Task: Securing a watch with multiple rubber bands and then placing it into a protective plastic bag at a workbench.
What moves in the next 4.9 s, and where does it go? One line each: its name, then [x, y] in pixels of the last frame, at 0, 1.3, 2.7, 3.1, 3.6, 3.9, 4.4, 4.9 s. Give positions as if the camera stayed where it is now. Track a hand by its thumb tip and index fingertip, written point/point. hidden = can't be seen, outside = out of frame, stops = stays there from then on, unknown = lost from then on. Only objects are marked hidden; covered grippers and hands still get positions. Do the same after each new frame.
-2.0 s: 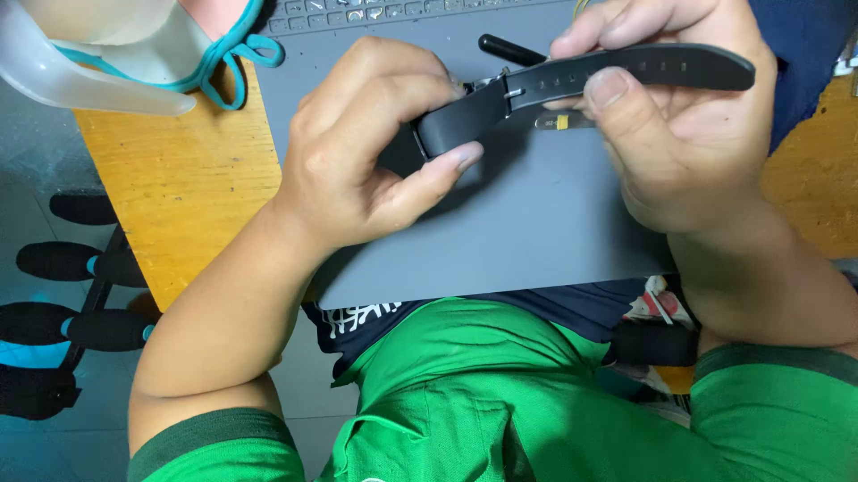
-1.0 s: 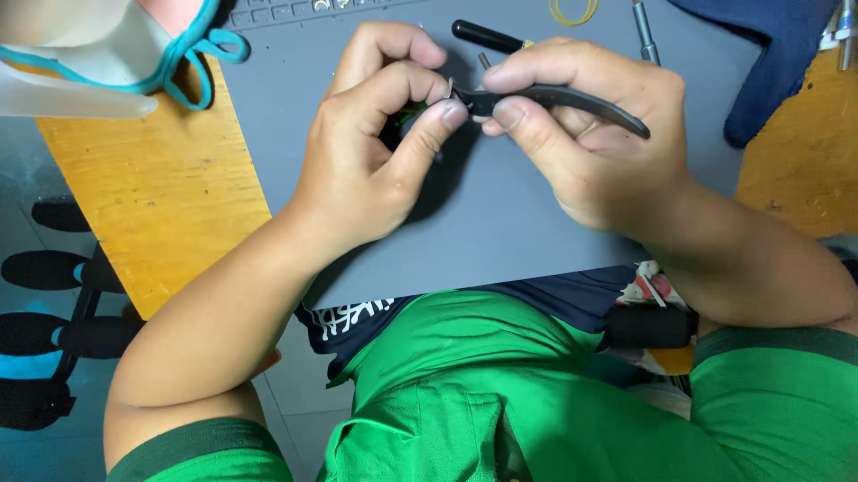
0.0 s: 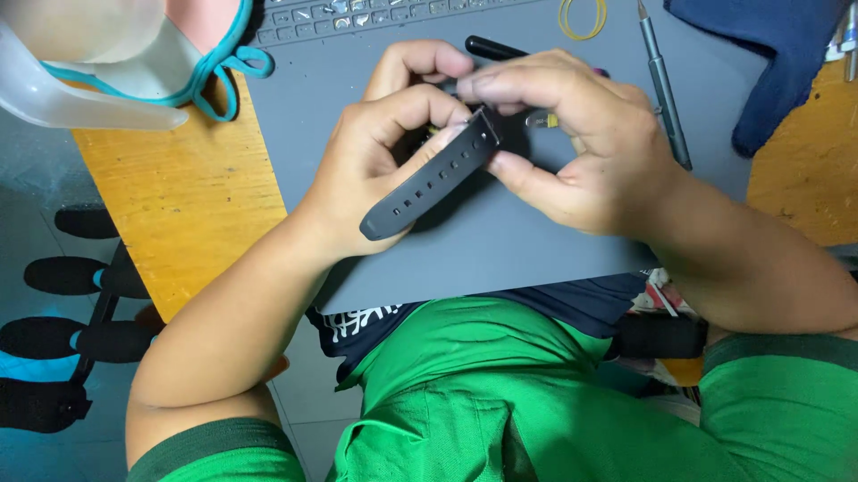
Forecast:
black wristwatch wrapped with a yellow band: [453, 150] [487, 175] [496, 129] [484, 139] [477, 153] [477, 156] [479, 140] [467, 136]
left hand: [460, 133]/[471, 139] [474, 183]/[477, 161] [474, 161]/[463, 63] [471, 175]/[475, 100] [477, 183]/[485, 120] [479, 182]/[487, 124] [485, 162]/[462, 116] [481, 163]/[459, 113]
right hand: [492, 151]/[481, 86] [511, 176]/[485, 110] [548, 149]/[644, 30] [558, 144]/[523, 106] [538, 146]/[495, 129] [531, 143]/[486, 132] [525, 113]/[480, 115] [517, 120]/[496, 117]

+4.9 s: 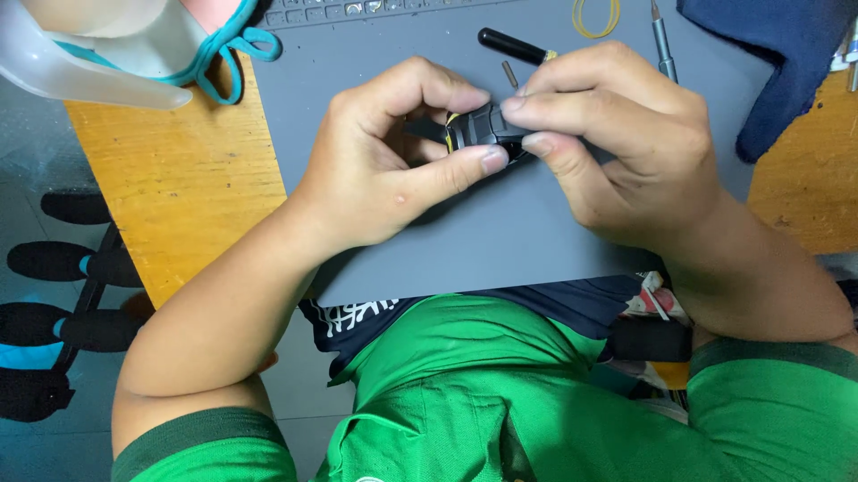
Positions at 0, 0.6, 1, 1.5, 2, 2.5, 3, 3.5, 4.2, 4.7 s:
black wristwatch wrapped with a yellow band: [483, 133] [473, 136] [480, 126] [475, 135] [483, 99] [477, 79] [474, 83] [479, 81] [493, 116] [476, 93]
left hand: [496, 160]/[476, 110] [501, 167]/[490, 114] [486, 153]/[474, 99] [492, 160]/[484, 112] [482, 122]/[492, 52] [467, 112]/[454, 116] [467, 119]/[450, 115] [464, 122]/[450, 117] [490, 142]/[507, 70] [475, 132]/[474, 25]
right hand: [533, 119]/[513, 114] [509, 131]/[498, 124] [523, 126]/[527, 112] [516, 132]/[516, 119] [509, 119]/[522, 89] [481, 130]/[484, 112] [481, 125]/[488, 112] [485, 128]/[487, 114] [505, 144]/[541, 98] [510, 129]/[541, 40]

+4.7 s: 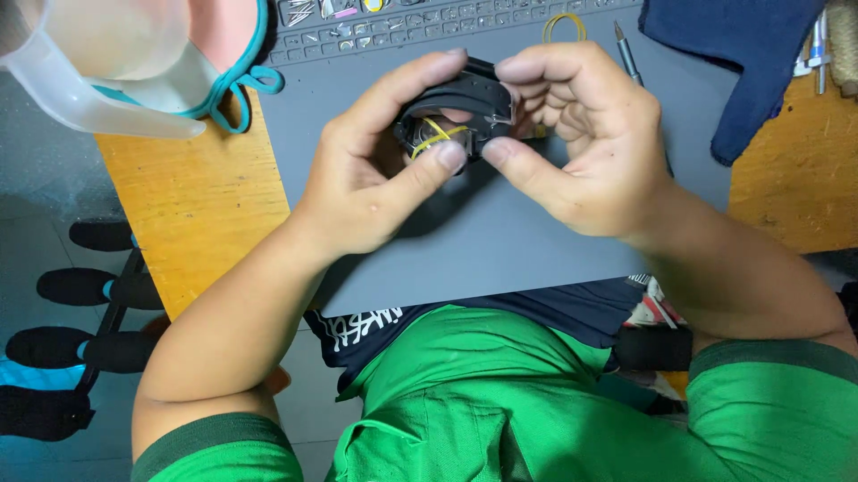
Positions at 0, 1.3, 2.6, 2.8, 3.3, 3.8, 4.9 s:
black wristwatch wrapped with a yellow band: [456, 118] [470, 140] [448, 91] [445, 89] [467, 146] [487, 140] [468, 97]
left hand: [455, 152]/[449, 59] [467, 149]/[450, 110] [428, 122]/[446, 108] [421, 103]/[435, 109] [457, 150]/[469, 115] [464, 157]/[467, 123] [478, 162]/[467, 141]
right hand: [490, 149]/[511, 70] [494, 115]/[480, 92] [469, 147]/[473, 112] [458, 145]/[471, 101] [497, 167]/[489, 129] [474, 161]/[493, 110] [487, 151]/[513, 128]

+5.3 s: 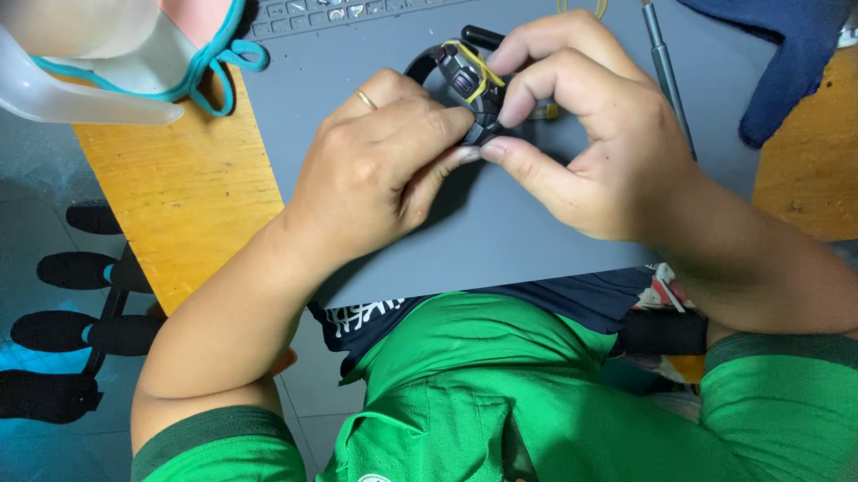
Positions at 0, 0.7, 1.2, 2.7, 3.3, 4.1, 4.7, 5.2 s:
black wristwatch wrapped with a yellow band: [466, 83] [460, 94] [445, 78] [460, 108] [457, 99] [465, 124] [469, 97] [426, 55]
left hand: [474, 149]/[473, 128] [474, 151]/[473, 131] [466, 133]/[461, 114] [490, 147]/[477, 109] [480, 157]/[465, 91] [427, 71]/[440, 127] [415, 72]/[443, 105] [374, 39]/[413, 41]
right hand: [489, 138]/[514, 119] [513, 121]/[514, 117] [488, 110]/[494, 96] [497, 127]/[501, 126] [499, 135]/[484, 51] [480, 143]/[475, 57] [499, 125]/[489, 45] [552, 193]/[571, 52]

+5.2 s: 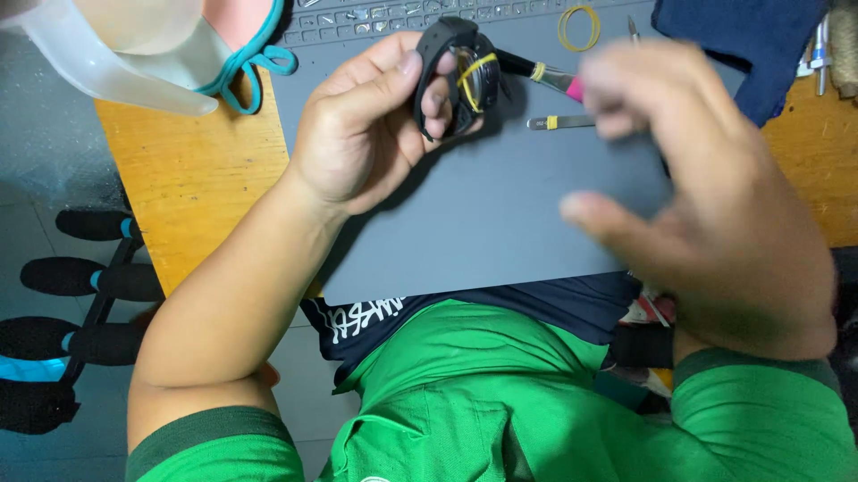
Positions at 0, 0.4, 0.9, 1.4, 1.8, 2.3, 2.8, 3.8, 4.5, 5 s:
black wristwatch wrapped with a yellow band: [459, 80] [436, 52] [437, 76] [481, 164] [479, 121] [476, 118] [472, 107] [480, 110] [439, 78] [465, 82]
left hand: [418, 64]/[447, 68] [382, 41]/[411, 68] [394, 45]/[441, 42] [478, 170]/[479, 127] [480, 152]/[489, 72] [488, 133]/[485, 89] [475, 123]/[467, 77] [471, 133]/[471, 77] [438, 86]/[442, 64] [461, 80]/[478, 64]
right hand: [567, 195]/[582, 83] [483, 282]/[479, 266] [459, 291]/[467, 263] [436, 300]/[457, 289] [563, 422]/[537, 395] [491, 139]/[491, 70] [507, 120]/[492, 64] [490, 126]/[496, 64] [591, 23]/[567, 8] [582, 18]/[598, 17]

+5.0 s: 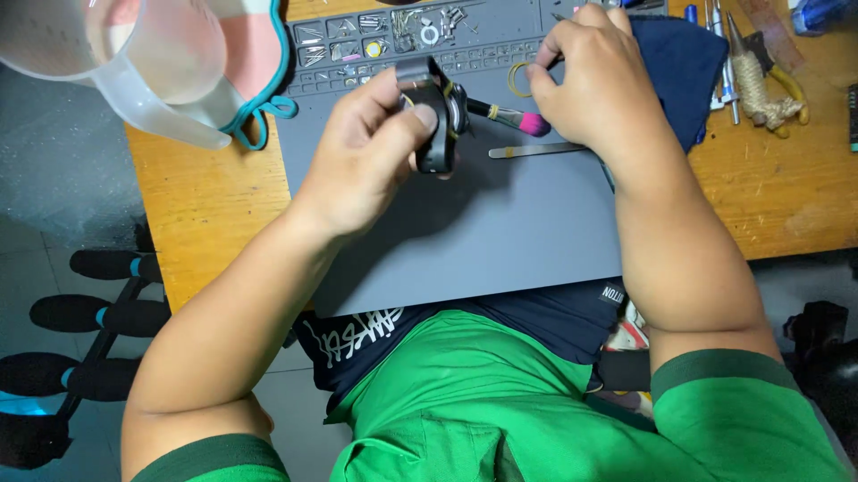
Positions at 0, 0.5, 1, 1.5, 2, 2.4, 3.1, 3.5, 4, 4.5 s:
black wristwatch wrapped with a yellow band: [436, 115] [412, 86] [430, 109] [428, 106] [440, 122] [448, 129] [441, 109] [449, 120] [471, 154] [459, 127]
yellow rubber band: [523, 79] [529, 70] [515, 76] [520, 104] [533, 104] [491, 91] [529, 76] [507, 120] [481, 143] [511, 115]
left hand: [432, 114]/[445, 102] [406, 86]/[421, 81] [423, 112]/[435, 109] [421, 107]/[439, 103] [433, 123]/[448, 119] [452, 145]/[458, 114] [439, 119]/[435, 91] [449, 134]/[446, 110] [468, 166]/[468, 151] [472, 144]/[445, 125]
right hand: [531, 68]/[544, 67] [546, 55]/[551, 64] [530, 69]/[536, 44] [533, 99]/[516, 94] [541, 87]/[521, 88] [476, 159]/[460, 119] [543, 82]/[536, 28] [478, 200]/[530, 50] [460, 196]/[483, 79] [485, 168]/[515, 54]

